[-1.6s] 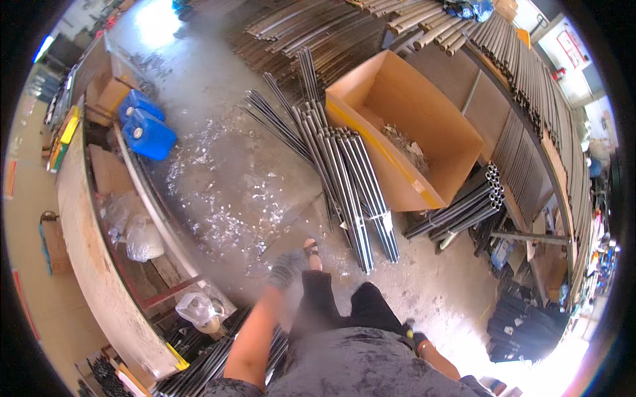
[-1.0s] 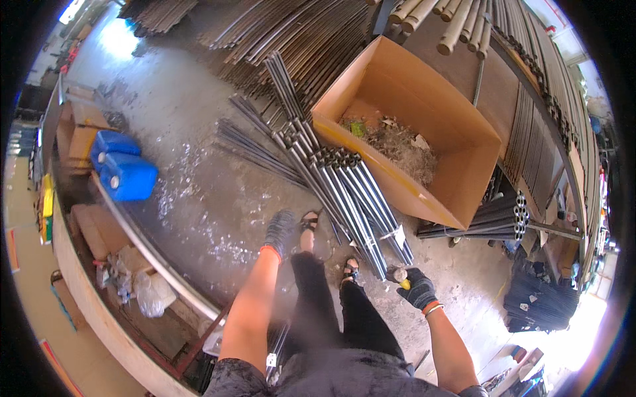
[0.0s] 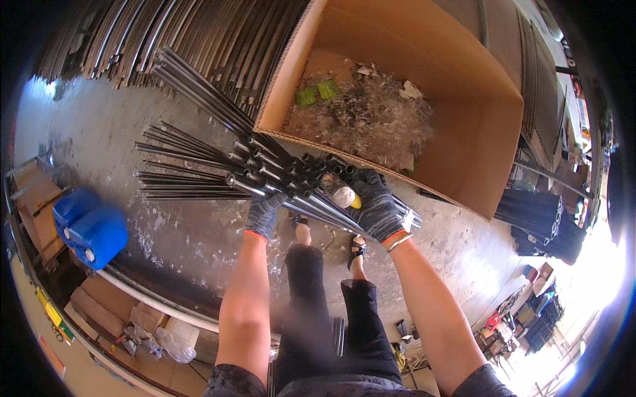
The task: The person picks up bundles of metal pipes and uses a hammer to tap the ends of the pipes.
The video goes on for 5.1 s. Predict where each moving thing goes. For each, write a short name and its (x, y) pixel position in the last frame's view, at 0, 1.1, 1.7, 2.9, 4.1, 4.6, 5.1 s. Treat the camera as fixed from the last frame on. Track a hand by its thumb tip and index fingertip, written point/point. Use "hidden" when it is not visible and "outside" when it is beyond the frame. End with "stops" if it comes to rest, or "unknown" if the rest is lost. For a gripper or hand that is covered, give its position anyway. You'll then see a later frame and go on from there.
yellow-handled hammer: (344, 196) (516, 295) (507, 279) (473, 302) (418, 327) (403, 330) (398, 327)
bundle of long thick metal pipes: (283, 189) (475, 234) (466, 212) (481, 223) (489, 213) (464, 201) (456, 220)
bundle of short thick metal pipes: (323, 179) (462, 236) stops
tagged bundle of thick metal pipes: (363, 189) (490, 250) (499, 230) (510, 246) stops
left hand: (284, 194)/(278, 180) (491, 252)/(492, 241) (481, 241)/(479, 207) (456, 255)/(428, 213) (475, 239)/(479, 207) (455, 227)/(444, 187) (287, 215)/(265, 206)
right hand: (348, 205)/(346, 176) (506, 295)/(518, 283) (505, 276)/(514, 267) (467, 297)/(474, 286) (409, 325)/(414, 322) (396, 329)/(400, 326) (389, 329)/(393, 326)

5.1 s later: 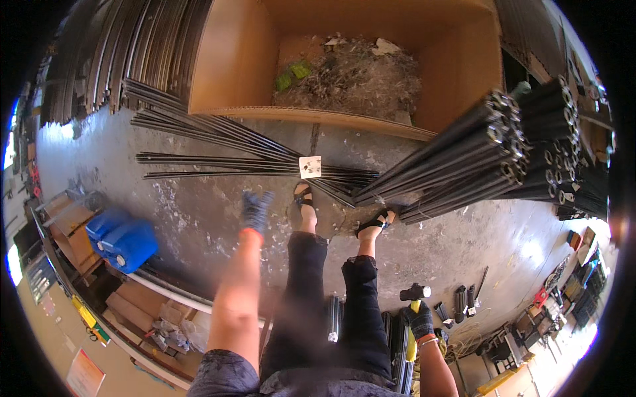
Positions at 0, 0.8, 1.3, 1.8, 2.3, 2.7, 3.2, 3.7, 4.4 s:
yellow-handled hammer: (414, 308) (400, 291) (406, 291) (346, 210) (304, 243) (390, 340) outside (433, 396) outside
tagged bundle of thin metal pipes: (238, 162) (218, 150) (196, 209) (272, 340) (279, 312) (340, 352) (397, 368) (402, 343) outside
left hand: (271, 194)/(253, 190) (214, 154)/(215, 145) (204, 211)/(193, 196) (290, 325)/(275, 290) (315, 347)/(311, 316) (346, 340)/(344, 339) (393, 376)/(409, 368) (291, 265)/(289, 212) outside/(380, 374)
right hand: (403, 310)/(408, 306) (389, 295)/(394, 294) (393, 294)/(400, 291) (331, 204)/(332, 196) (290, 261)/(302, 235) (360, 353)/(402, 319) outside/(449, 393) (412, 396)/(453, 393) outside/(398, 387)

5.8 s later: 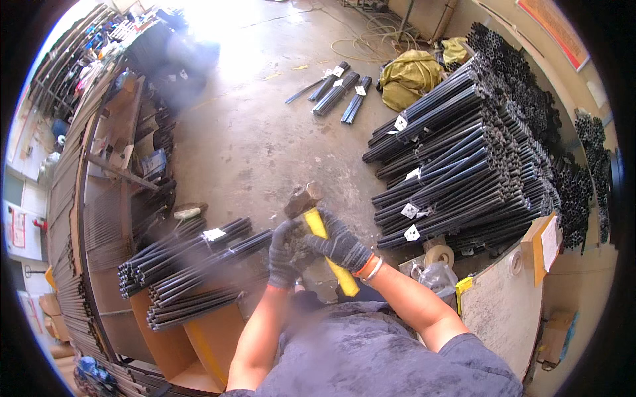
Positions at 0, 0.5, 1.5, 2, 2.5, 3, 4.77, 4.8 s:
yellow-handled hammer: (318, 226) (343, 193) (294, 230) (290, 227) (279, 221) (290, 200) (284, 251) (275, 257)
tagged bundle of thin metal pipes: (303, 243) (286, 214) (298, 224) (292, 225) (289, 228) (292, 221) (291, 226) (291, 227)
left hand: (313, 251)/(298, 223) (296, 217)/(301, 206) (305, 227)/(298, 220) (303, 227)/(293, 218) (301, 231)/(289, 225) (300, 223)/(290, 219) stops
right hand: (308, 239)/(311, 214) (304, 220)/(313, 196) (284, 246)/(292, 223) (286, 244)/(292, 229) (272, 243)/(279, 228) (264, 237)/(272, 228) (271, 264)/(274, 253) (275, 266)/(279, 254)

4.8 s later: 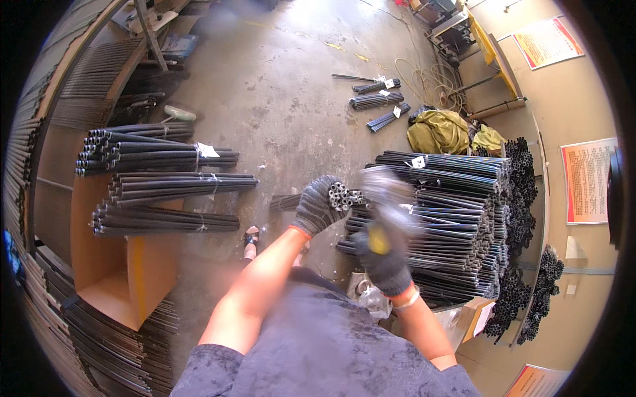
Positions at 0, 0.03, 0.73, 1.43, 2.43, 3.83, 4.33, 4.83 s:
yellow-handled hammer: (382, 228) (357, 227) (441, 228) (440, 211) (378, 191) (375, 224) (382, 212) (390, 188)
tagged bundle of thin metal pipes: (340, 198) (337, 199) (342, 201) (337, 197) (337, 192) (337, 189) (327, 186) (309, 188)
left hand: (350, 202)/(343, 191) (348, 202)/(342, 191) (349, 205)/(338, 194) (343, 198)/(332, 190) (340, 195)/(334, 184) (337, 189)/(332, 186) (330, 208)/(334, 174) (321, 195)/(317, 184)
right hand: (357, 234)/(367, 225) (353, 236)/(363, 227) (379, 226)/(389, 222) (373, 228)/(380, 225) (351, 220)/(360, 217) (351, 232)/(360, 228) (362, 218)/(366, 206) (370, 205)/(380, 187)

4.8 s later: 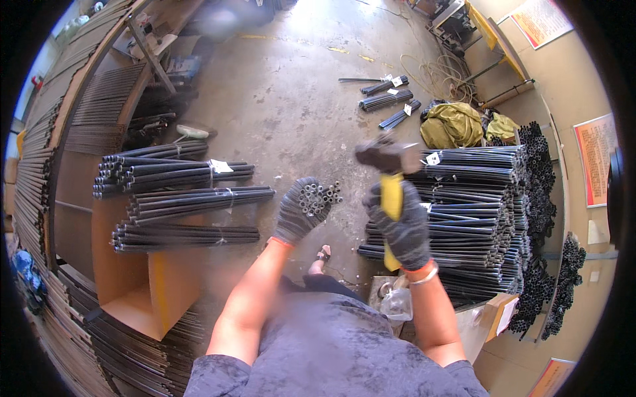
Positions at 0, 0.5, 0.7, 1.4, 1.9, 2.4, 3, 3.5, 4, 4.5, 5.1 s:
yellow-handled hammer: (392, 192) (386, 172) (393, 191) (353, 185) (397, 166) (390, 191) (363, 204) (375, 203) (356, 198) (409, 186) (430, 196)
tagged bundle of thin metal pipes: (316, 198) (313, 194) (314, 194) (312, 196) (310, 193) (316, 194) (306, 185) (303, 184) (324, 218) (332, 200) (333, 194)
left hand: (329, 203)/(324, 192) (328, 196)/(325, 191) (326, 195)/(323, 193) (323, 201)/(319, 189) (321, 191)/(316, 186) (326, 199)/(323, 186) (319, 186)/(316, 179) (327, 194)/(314, 181) (331, 233)/(332, 197) (342, 211)/(344, 198) (341, 203)/(346, 192)
right hand: (373, 210)/(381, 191) (366, 192)/(378, 171) (365, 196)/(376, 185) (344, 203)/(357, 187) (358, 186)/(367, 172) (341, 207)/(356, 188) (347, 219)/(359, 206) (351, 223)/(361, 218) (337, 211)/(342, 205) (379, 202)/(392, 188) (379, 206)/(391, 196)

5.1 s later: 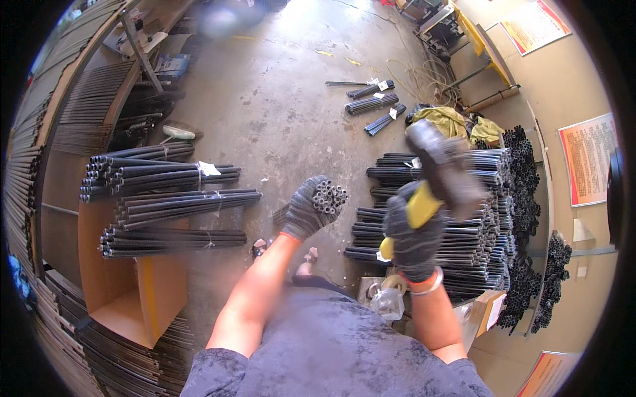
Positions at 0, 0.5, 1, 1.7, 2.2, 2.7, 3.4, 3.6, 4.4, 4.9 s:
yellow-handled hammer: (427, 198) (372, 206) (351, 212) (393, 209) (351, 217) (362, 209) (370, 224) (382, 208) (390, 204) (421, 196)
tagged bundle of thin metal pipes: (328, 197) (327, 198) (325, 195) (328, 194) (328, 200) (322, 198) (320, 194) (314, 192) (311, 196) (308, 198)
left hand: (336, 206)/(340, 195) (337, 205)/(340, 193) (335, 199)/(335, 189) (336, 194)/(333, 188) (336, 201)/(333, 194) (330, 200)/(334, 193) (325, 197)/(328, 190) (322, 196)/(322, 192) (320, 195)/(319, 192) (315, 202)/(312, 199)
right hand: (379, 208)/(390, 198) (357, 216)/(368, 208) (338, 222)/(347, 218) (349, 214)/(358, 209) (336, 230)/(343, 225) (342, 240)/(351, 237) (354, 238)/(362, 236) (358, 233)/(369, 231) (364, 227)/(375, 223) (383, 218)/(391, 217)

